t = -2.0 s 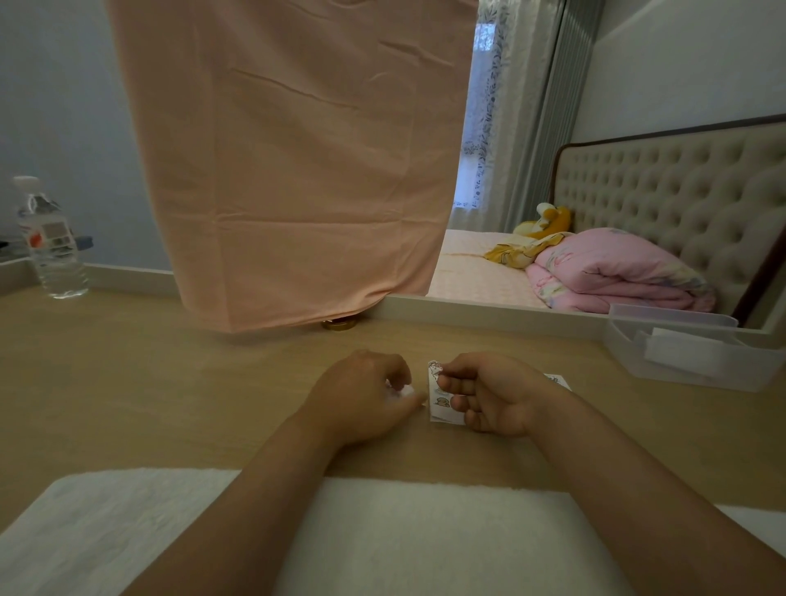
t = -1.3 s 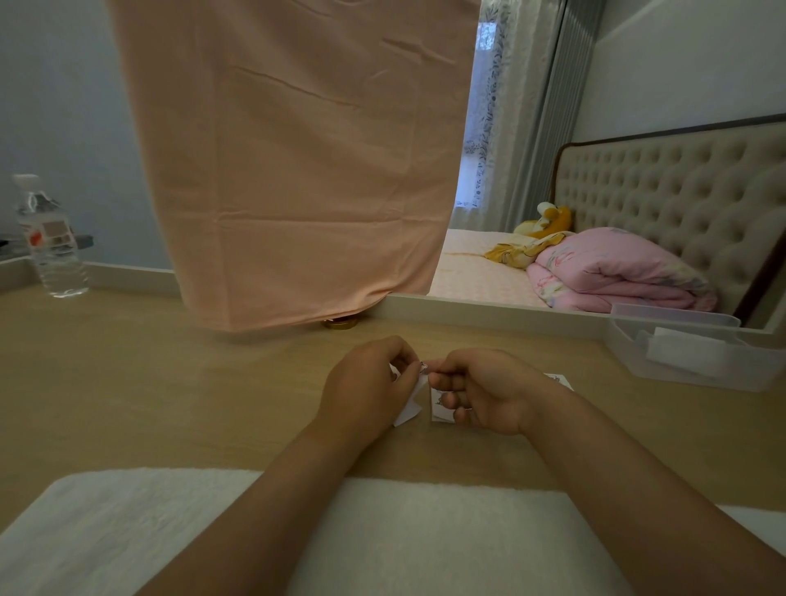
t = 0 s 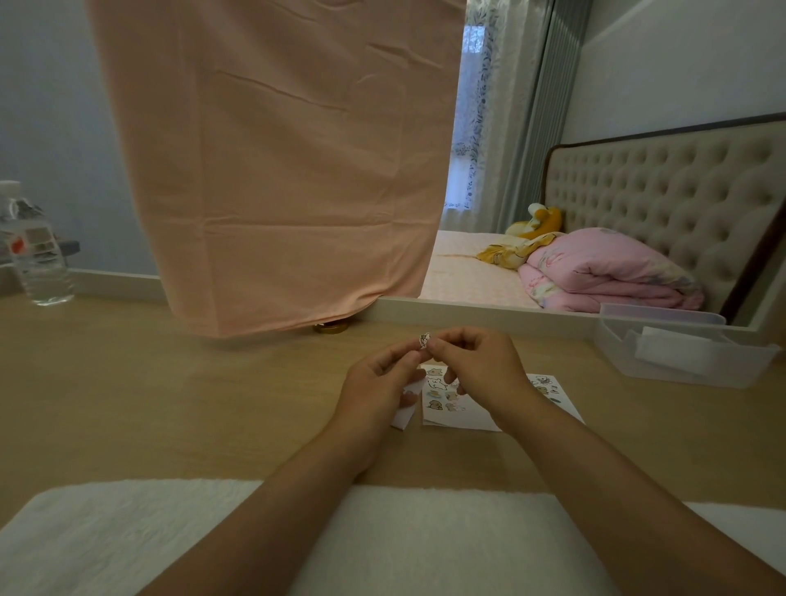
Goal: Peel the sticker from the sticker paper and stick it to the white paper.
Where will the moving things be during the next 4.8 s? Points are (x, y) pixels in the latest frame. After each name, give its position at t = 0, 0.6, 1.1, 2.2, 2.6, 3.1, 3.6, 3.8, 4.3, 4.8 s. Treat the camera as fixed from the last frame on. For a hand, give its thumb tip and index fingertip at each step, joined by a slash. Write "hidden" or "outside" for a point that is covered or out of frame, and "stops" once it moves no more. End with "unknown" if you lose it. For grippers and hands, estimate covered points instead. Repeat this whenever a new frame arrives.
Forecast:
small white sticker backing sheet: (403, 409) (403, 409) (403, 409) (403, 409) (403, 409) (403, 409) (403, 409) (403, 409) (403, 409) (376, 384)
small pale cartoon sticker: (425, 342) (447, 349) (486, 388) (467, 403) (469, 401) hidden hidden hidden hidden hidden
left hand: (418, 351)/(426, 334) (430, 376)/(420, 343) (452, 398)/(457, 380) (457, 397)/(461, 380) (462, 401)/(466, 376) (467, 409)/(475, 400) (470, 408)/(479, 396) (473, 409)/(479, 396) (469, 399)/(471, 391) (371, 373)/(371, 340)
right hand: (430, 339)/(427, 344) (450, 345)/(454, 357) (486, 386)/(494, 396) (464, 397)/(480, 376) (493, 395)/(472, 390) (494, 408)/(466, 394) (495, 409)/(465, 392) (496, 409)/(465, 397) (490, 403)/(472, 390) (435, 370)/(432, 357)

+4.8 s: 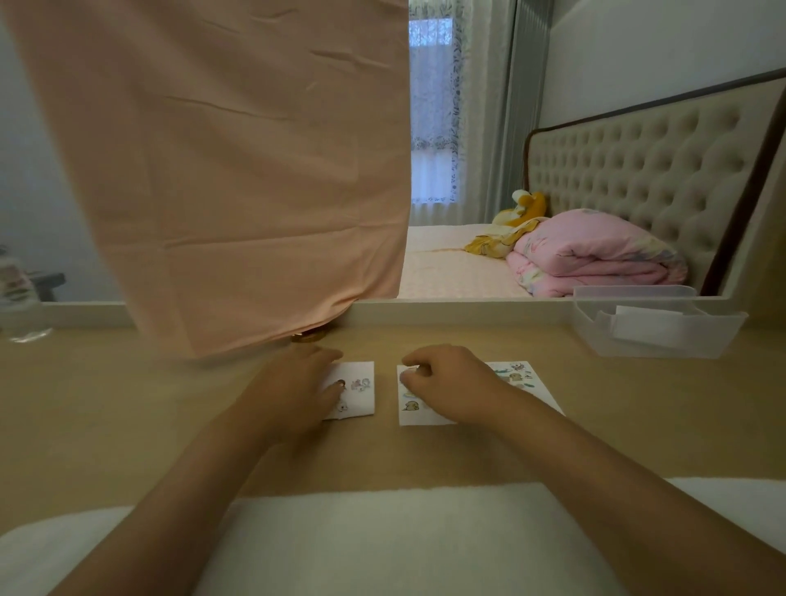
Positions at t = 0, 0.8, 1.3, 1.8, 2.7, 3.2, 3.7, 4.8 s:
small white sticker backing sheet: (344, 390) (349, 375) (343, 353) (350, 367) (346, 363) (345, 368) (350, 355) (345, 371)
small brown and red cartoon sticker: (340, 385) (350, 371) (347, 349) (351, 362) (347, 351) (349, 356) (359, 354) (354, 365)
small pink and blue cartoon sticker: (360, 385) (366, 349) (350, 330) (347, 331) (344, 334) (349, 332) (355, 329) (353, 347)
left hand: (339, 379)/(339, 346) (339, 370)/(339, 378) (339, 357)/(348, 354) (345, 364)/(355, 356) (339, 350)/(345, 342) (340, 355)/(344, 347) (345, 354)/(351, 342) (331, 353)/(340, 352)
right hand: (401, 370)/(400, 357) (366, 349)/(364, 321) (351, 361)/(350, 344) (355, 360)/(351, 352) (353, 354)/(353, 348) (355, 353)/(348, 352) (363, 344)/(358, 355) (360, 366)/(351, 360)

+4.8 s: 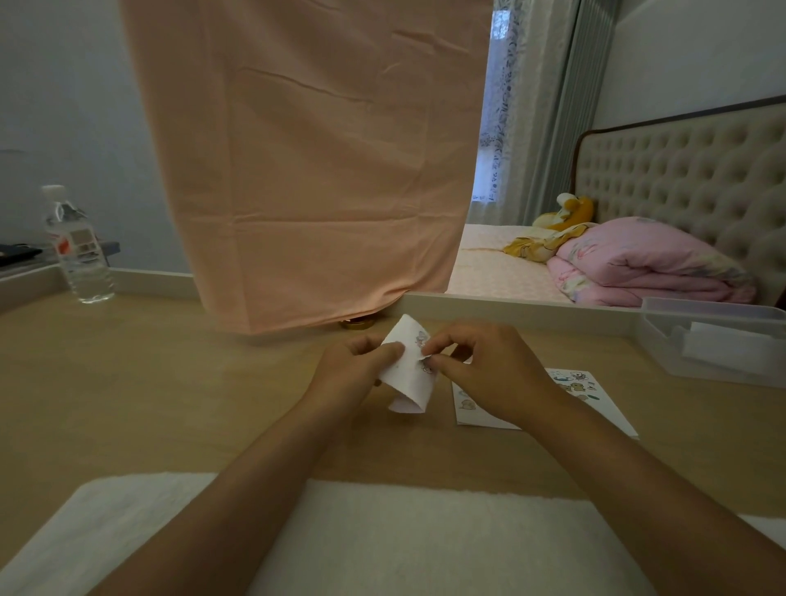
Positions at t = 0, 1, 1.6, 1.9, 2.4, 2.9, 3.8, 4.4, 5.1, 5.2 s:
small white sticker backing sheet: (409, 362) (415, 369) (409, 366) (407, 367) (403, 372) (415, 384) stops
small brown and red cartoon sticker: (425, 358) (430, 355) (430, 359) (429, 358) (426, 356) (428, 361) (435, 363) (424, 352) (507, 340) (520, 340)
small pink and blue cartoon sticker: (421, 339) (419, 364) hidden hidden hidden hidden (425, 384) (421, 377) stops
left hand: (399, 342)/(406, 343) (418, 371)/(414, 340) (410, 373)/(420, 354) (434, 371)/(417, 355) (424, 367)/(416, 364) (421, 375)/(422, 364) (425, 366)/(420, 349) (418, 358)/(422, 370) (504, 350)/(516, 353) (520, 347)/(531, 348)
right hand: (427, 359)/(419, 352) (434, 357)/(433, 364) (431, 359)/(428, 364) (432, 369)/(431, 370) (430, 359)/(426, 364) (433, 360)/(430, 365) (444, 360)/(440, 375) (450, 355)/(421, 343) (516, 335)/(515, 344) (530, 334)/(531, 344)

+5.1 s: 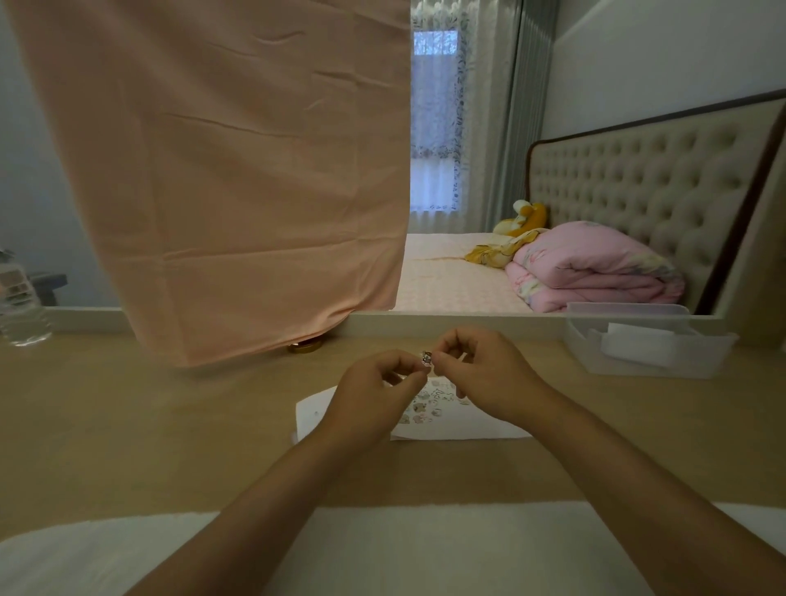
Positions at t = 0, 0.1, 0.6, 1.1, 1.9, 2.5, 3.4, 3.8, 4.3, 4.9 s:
small brown and red cartoon sticker: (426, 358) (438, 356) (456, 387) (453, 408) stops
left hand: (423, 367)/(433, 370) (438, 364)/(448, 363) (427, 394)/(434, 376) (435, 405)/(437, 391) (444, 418)/(457, 399) (443, 415)/(442, 380) (439, 406)/(434, 375) (439, 408)/(433, 375) (454, 398)/(450, 372) (430, 411)/(417, 378)
right hand: (433, 352)/(432, 361) (446, 350)/(447, 359) (457, 387)/(465, 399) (451, 406)/(466, 408) (469, 411)/(448, 391) (472, 425)/(448, 399) (467, 413)/(455, 380) (452, 404)/(456, 373) (467, 398)/(465, 368) (469, 402)/(463, 371)

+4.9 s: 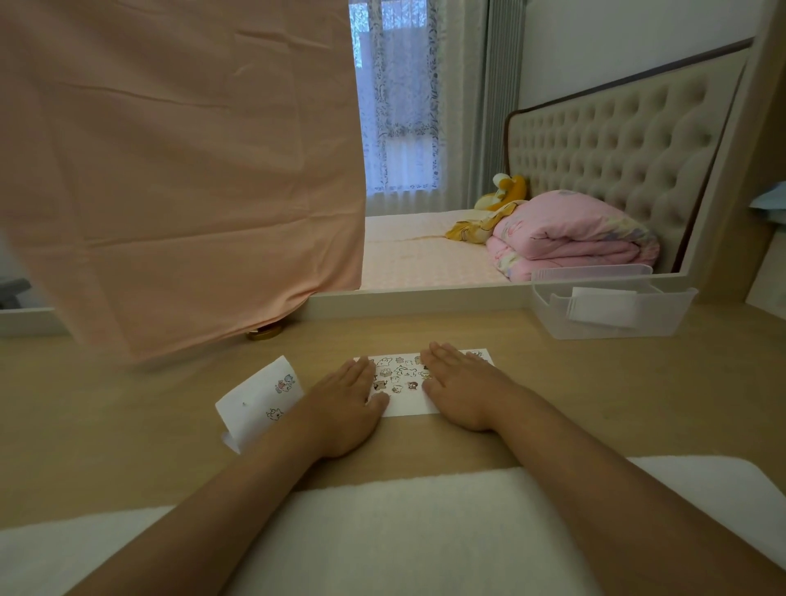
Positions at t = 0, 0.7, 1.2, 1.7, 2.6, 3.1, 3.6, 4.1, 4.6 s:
small white sticker backing sheet: (259, 402) (260, 425) (259, 392) (273, 382) (267, 375) (266, 379) (268, 383) (277, 388) (269, 377)
small pink and blue cartoon sticker: (285, 383) (277, 380) (271, 378) (276, 368) (260, 342) (257, 345) stops
left hand: (386, 389)/(374, 356) (302, 364)/(300, 333) (257, 392)/(258, 346) (282, 385)/(280, 347) (262, 357)/(276, 347) (268, 360)/(277, 346) (258, 351)/(271, 351) (268, 362)/(280, 362) (254, 353)/(271, 353)
right hand: (427, 377)/(423, 346) (348, 374)/(337, 349) (293, 378)/(283, 357) (303, 363)/(282, 356) (276, 358)/(273, 343) (284, 354)/(277, 347) (272, 361)/(275, 347) (286, 359)/(281, 356) (269, 355)/(272, 348)

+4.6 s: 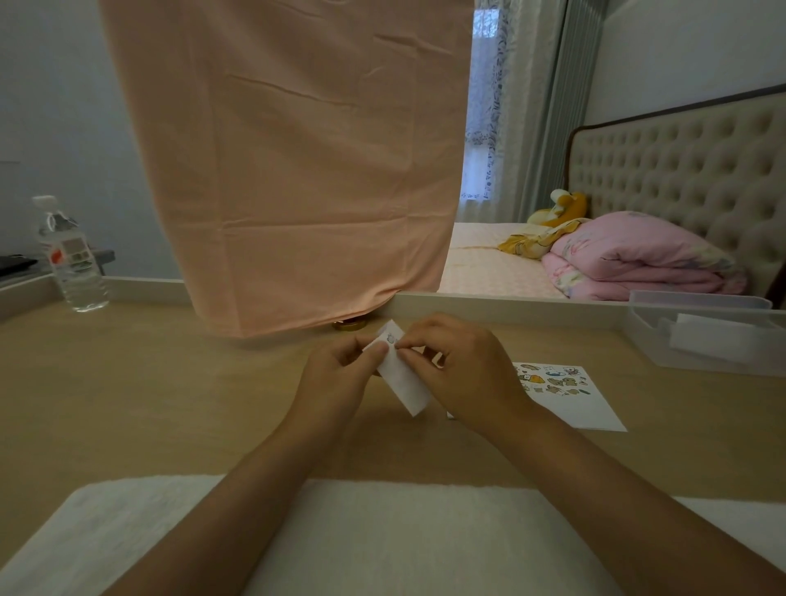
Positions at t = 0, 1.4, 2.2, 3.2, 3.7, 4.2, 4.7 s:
small white sticker backing sheet: (399, 367) (403, 362) (387, 345) (395, 337) (398, 344) (406, 370) (413, 377)
small pink and blue cartoon sticker: (389, 338) (401, 346) (395, 345) (401, 345) (405, 350) (403, 356) (410, 364)
left hand: (379, 343)/(395, 344) (398, 350)/(408, 352) (388, 348)/(400, 353) (396, 353)/(407, 351) (397, 351)/(409, 351) (388, 352)/(397, 367) (395, 354)/(410, 362)
right hand: (401, 346)/(396, 339) (403, 341)/(396, 340) (393, 350)/(390, 340) (404, 340)/(398, 345) (406, 338)/(403, 351) (402, 340)/(400, 356) (406, 347)/(406, 365)

